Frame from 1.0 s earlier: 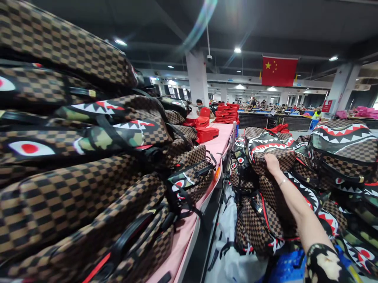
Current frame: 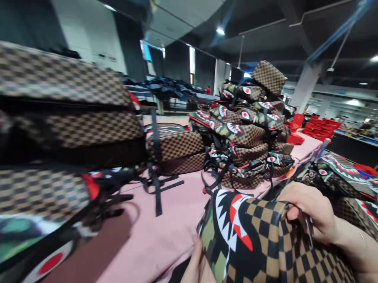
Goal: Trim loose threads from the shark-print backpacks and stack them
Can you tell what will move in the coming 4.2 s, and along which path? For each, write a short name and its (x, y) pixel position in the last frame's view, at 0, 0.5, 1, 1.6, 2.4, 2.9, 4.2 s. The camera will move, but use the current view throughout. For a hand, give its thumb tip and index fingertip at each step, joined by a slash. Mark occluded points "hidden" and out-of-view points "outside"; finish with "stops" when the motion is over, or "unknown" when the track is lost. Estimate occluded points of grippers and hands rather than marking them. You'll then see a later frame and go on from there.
checkered shark-print backpack: (266, 240) (178, 230) (171, 223) (172, 228) (180, 226) (178, 224) (171, 232)
red-handled thread snips: (308, 226) (259, 223) (242, 222) (243, 245) (237, 253) (233, 255) (218, 273)
right hand: (297, 218)/(281, 211) outside (240, 212)/(237, 209) (242, 251)/(240, 244) (234, 253)/(232, 254) (232, 258)/(232, 262) (218, 256)/(211, 279)

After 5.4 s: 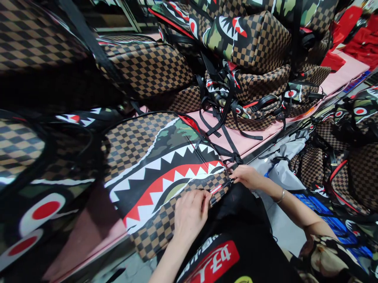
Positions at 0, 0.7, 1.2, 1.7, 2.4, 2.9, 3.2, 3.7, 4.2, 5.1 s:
checkered shark-print backpack: (165, 179) (164, 178) (158, 178) (164, 165) (159, 184) (162, 184) (162, 182) (163, 182) (161, 183) (166, 178)
red-handled thread snips: (233, 180) (232, 181) (231, 181) (219, 188) (244, 176) (241, 174) (240, 175) (229, 181) (222, 182) (211, 151)
left hand: (209, 197)/(208, 199) (206, 198)/(207, 200) (206, 197)/(207, 198) (208, 196)/(206, 197) (207, 215)/(211, 206) (207, 188)/(208, 194) (206, 188)/(208, 192) (206, 188)/(208, 192) (206, 189)/(208, 193) (170, 138)/(174, 139)
right hand: (233, 180)/(231, 182) (234, 181)/(232, 182) (230, 182)/(227, 182) (219, 187)/(217, 185) (234, 180)/(236, 178) (231, 179)/(232, 177) (229, 180)/(231, 178) (224, 185)/(226, 182) (218, 189)/(220, 186) (202, 141)/(204, 140)

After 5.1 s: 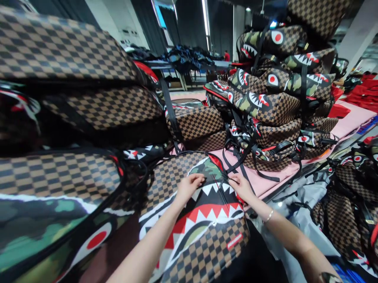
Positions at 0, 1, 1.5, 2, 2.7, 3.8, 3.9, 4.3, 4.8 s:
checkered shark-print backpack: (195, 216) (194, 192) (198, 203) (228, 226) (218, 221) (216, 221) (217, 222) (215, 226) (221, 221)
red-handled thread snips: (235, 191) (237, 179) (255, 234) (219, 270) (209, 270) outside outside (198, 252) (167, 236)
left hand: (205, 177)/(206, 177) (202, 184)/(199, 193) unknown
right hand: (229, 181)/(230, 179) (232, 177)/(234, 180) (259, 207)/(248, 214) (222, 265)/(206, 263) (205, 280)/(206, 268) outside outside (190, 262)/(191, 259) (164, 247)/(166, 244)

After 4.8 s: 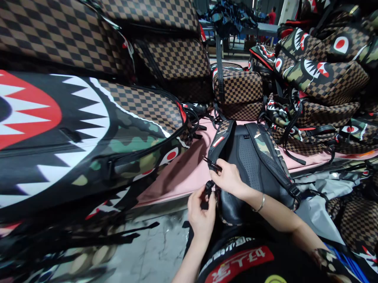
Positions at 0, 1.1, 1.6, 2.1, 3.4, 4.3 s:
red-handled thread snips: (214, 166) (217, 182) (222, 179) (244, 187) (242, 202) (240, 194)
left hand: (213, 194)/(205, 187) (211, 193)/(213, 191) (207, 220)/(196, 203) (179, 216)/(190, 207) (224, 210)/(226, 184) (233, 206)/(232, 203)
right hand: (212, 172)/(213, 171) (219, 184)/(217, 180) (223, 182)/(222, 179) (243, 189)/(241, 183) (238, 212)/(238, 197) (246, 196)/(244, 194)

